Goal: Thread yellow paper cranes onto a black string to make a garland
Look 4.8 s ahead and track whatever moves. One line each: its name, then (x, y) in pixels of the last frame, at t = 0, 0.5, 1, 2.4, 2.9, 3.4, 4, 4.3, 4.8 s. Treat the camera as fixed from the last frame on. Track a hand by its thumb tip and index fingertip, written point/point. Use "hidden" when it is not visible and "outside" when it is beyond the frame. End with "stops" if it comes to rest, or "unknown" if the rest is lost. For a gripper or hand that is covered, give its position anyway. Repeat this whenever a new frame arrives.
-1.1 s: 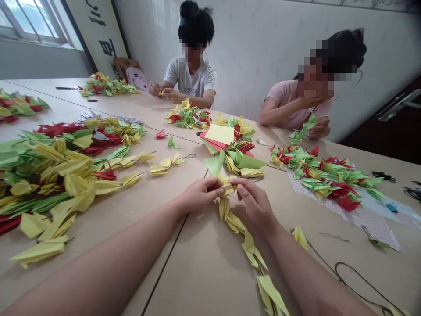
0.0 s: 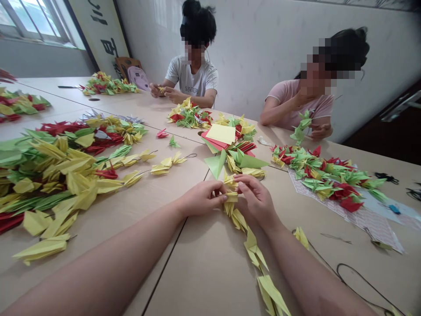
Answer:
left hand: (228, 198)/(225, 200) (225, 185)/(221, 189) (226, 192)/(227, 193) (225, 185)/(224, 189) (226, 188)/(225, 191) (226, 188)/(224, 184) (229, 187)/(221, 192) (226, 184)/(219, 189) (227, 183)/(222, 193)
right hand: (241, 184)/(235, 182) (244, 183)/(236, 198) (235, 190)/(228, 178) (241, 182)/(241, 175) (235, 188)/(235, 189) (234, 186)/(236, 189) (233, 185)/(235, 186) (230, 192)/(234, 186) (229, 193)/(226, 188)

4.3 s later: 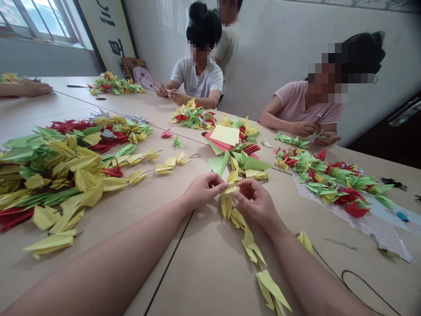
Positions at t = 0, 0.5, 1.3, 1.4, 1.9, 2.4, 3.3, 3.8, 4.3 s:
left hand: (231, 185)/(223, 190) (232, 184)/(226, 194) (229, 191)/(226, 189) (230, 190)/(228, 188) (233, 191)/(229, 188) (231, 200)/(230, 187) (233, 188)/(229, 189) (233, 190)/(226, 195) (230, 187)/(227, 194)

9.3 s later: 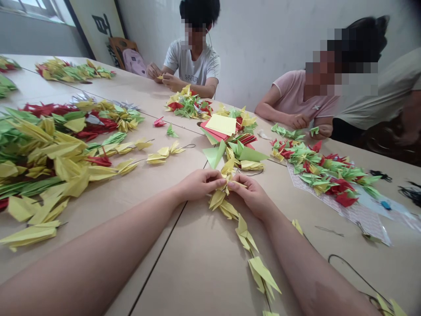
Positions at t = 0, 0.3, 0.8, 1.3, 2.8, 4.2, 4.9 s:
left hand: (227, 181)/(221, 189) (227, 181)/(221, 188) (227, 181)/(220, 188) (227, 184)/(217, 189) (225, 179)/(220, 182) stops
right hand: (228, 182)/(233, 190) (229, 181)/(232, 189) (231, 178)/(233, 186) (230, 182)/(231, 186) (224, 186)/(225, 188) stops

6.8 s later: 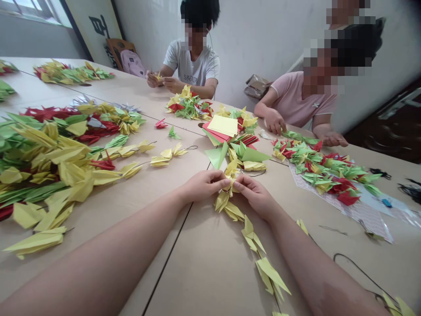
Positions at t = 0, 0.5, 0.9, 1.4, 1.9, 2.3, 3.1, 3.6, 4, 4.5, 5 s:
left hand: (231, 182)/(225, 189) (230, 176)/(225, 185) (228, 176)/(220, 185) (227, 176)/(221, 182) (218, 168)/(213, 175) (223, 175)/(217, 175) (230, 194)/(226, 187) (227, 188)/(220, 190) (230, 199)/(221, 191) (233, 195)/(223, 188) (231, 188)/(217, 191)
right hand: (234, 182)/(235, 189) (234, 181)/(234, 185) (236, 180)/(235, 184) (238, 178)/(239, 182) (241, 177)/(246, 173) (231, 186)/(234, 189) (234, 182)/(235, 188) (234, 182)/(234, 187) (234, 182)/(235, 188) (233, 183)/(235, 180) (232, 184)/(238, 184)

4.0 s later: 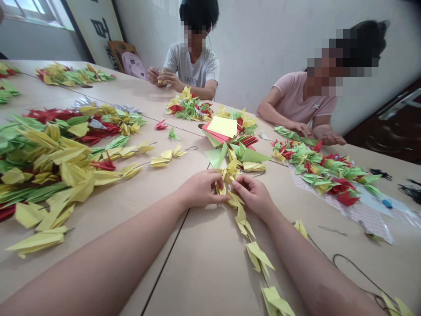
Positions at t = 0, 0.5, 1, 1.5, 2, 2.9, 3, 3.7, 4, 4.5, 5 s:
left hand: (229, 199)/(221, 191) (232, 196)/(222, 189) (230, 188)/(216, 191) (228, 189)/(217, 192) (228, 188)/(219, 192) (226, 186)/(221, 188) (226, 186)/(221, 188) (229, 193)/(224, 191) (228, 190)/(224, 190) (227, 186)/(224, 187) (223, 179)/(221, 183)
right hand: (233, 183)/(234, 189) (232, 183)/(234, 181) (232, 185)/(237, 184) (241, 178)/(243, 182) (251, 176)/(251, 180) (251, 174)/(251, 180) (253, 173)/(252, 179) (250, 172)/(251, 176) (248, 173)/(249, 176) (249, 172)/(250, 176) (245, 175)/(245, 176)

